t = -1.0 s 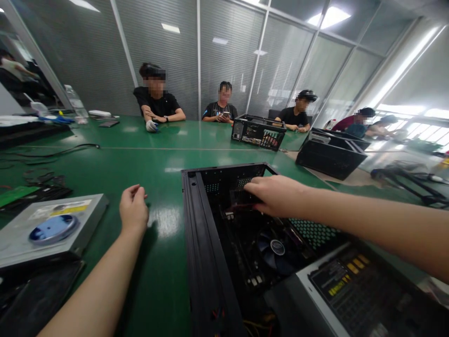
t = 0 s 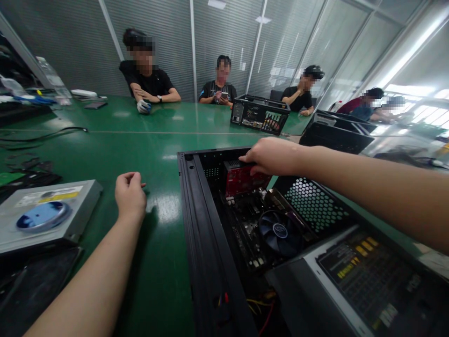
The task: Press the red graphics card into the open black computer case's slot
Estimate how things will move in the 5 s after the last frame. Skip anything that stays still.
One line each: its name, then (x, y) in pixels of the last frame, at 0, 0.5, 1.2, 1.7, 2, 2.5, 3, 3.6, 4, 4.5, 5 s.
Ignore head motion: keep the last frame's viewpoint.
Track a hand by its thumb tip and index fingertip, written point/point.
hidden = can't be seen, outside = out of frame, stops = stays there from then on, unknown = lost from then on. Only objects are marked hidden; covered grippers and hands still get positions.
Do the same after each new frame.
open black computer case: (281, 253) (281, 253) (284, 254) (208, 161) (168, 118) (163, 92) stops
red graphics card: (246, 177) (241, 180) (177, 124) stops
left hand: (138, 174)/(137, 173) (138, 174)/(138, 174) (140, 175)/(139, 175) (111, 181)/(114, 176) (114, 178)/(119, 179) (124, 176)/(137, 180) (141, 176)/(150, 182) (158, 179)/(154, 172) (173, 192)/(169, 192) (167, 191)/(167, 188) (162, 190)/(163, 187)
right hand: (250, 171)/(243, 163) (251, 177)/(242, 168) (279, 259)/(268, 241) (208, 179)/(222, 192) (155, 153)/(165, 135) (213, 215)/(210, 197) (247, 185)/(245, 181) (242, 191)/(239, 186) (238, 191)/(236, 187) (243, 189)/(239, 186) (244, 188)/(240, 186)

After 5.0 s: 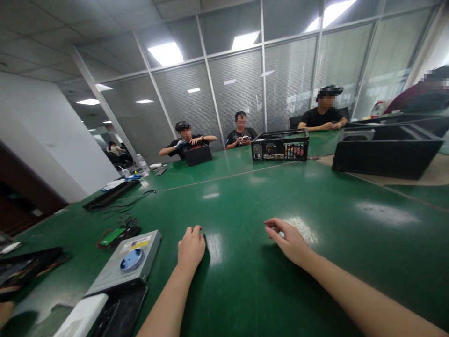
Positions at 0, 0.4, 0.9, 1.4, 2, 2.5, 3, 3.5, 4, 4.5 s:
open black computer case: (198, 154) (198, 154) (198, 154) (216, 186) (252, 265) (306, 308) (306, 308) (306, 308) (306, 308) (272, 276)
red graphics card: (209, 178) (209, 178) (209, 178) (209, 178) (209, 178) (273, 292) (265, 246) (259, 213) (241, 221) (241, 221)
left hand: (201, 234)/(202, 230) (201, 230)/(200, 228) (171, 226)/(175, 220) (176, 225)/(180, 220) (171, 223)/(179, 214) (193, 221)/(193, 218) (197, 223)/(199, 224) (198, 223)/(199, 225) (195, 222)/(197, 224) (182, 223)/(185, 224)
right hand: (268, 229)/(265, 226) (269, 230)/(266, 225) (242, 229)/(241, 211) (206, 199)/(209, 184) outside/(266, 289) (282, 335)/(250, 291) unknown

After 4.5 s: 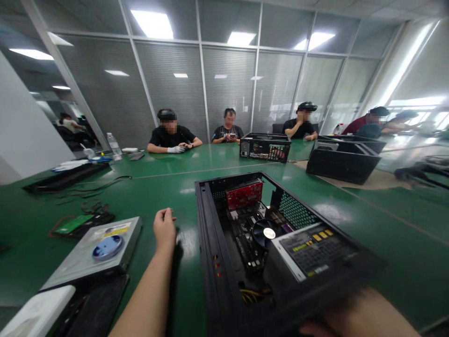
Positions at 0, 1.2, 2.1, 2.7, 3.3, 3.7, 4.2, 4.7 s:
open black computer case: (270, 248) (198, 139) stops
left hand: (169, 209)/(172, 211) (180, 210)/(176, 209) (185, 217)/(180, 211) (186, 217)/(183, 211) (188, 218)/(187, 215) (190, 219)/(189, 217) (178, 213)/(176, 213) (162, 211)/(160, 209)
right hand: (293, 299)/(297, 295) (268, 217)/(265, 201) (262, 226)/(255, 217) (261, 231)/(255, 220) stops

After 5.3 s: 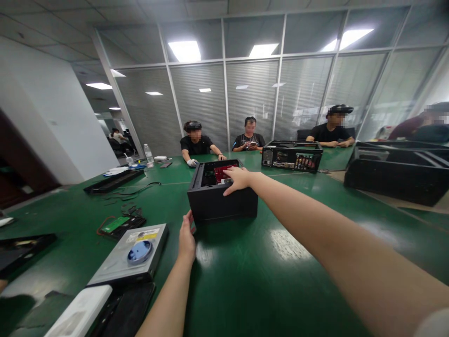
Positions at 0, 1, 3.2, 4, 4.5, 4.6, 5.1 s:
open black computer case: (222, 191) outside outside (217, 153) stops
left hand: (186, 216)/(193, 209) (197, 215)/(201, 211) (194, 217)/(198, 217) (195, 218)/(197, 219) (201, 219)/(200, 219) (201, 219)/(200, 220) (204, 220)/(203, 222)
right hand: (225, 196)/(224, 174) (367, 295)/(318, 241) outside (227, 222)/(227, 214) (281, 246)/(278, 238) (280, 243)/(281, 241) (279, 247)/(283, 249)

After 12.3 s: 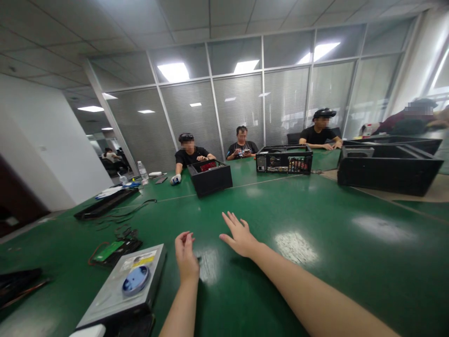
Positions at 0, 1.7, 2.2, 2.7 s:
right hand: (220, 239)/(223, 216) (282, 237)/(279, 226) stops

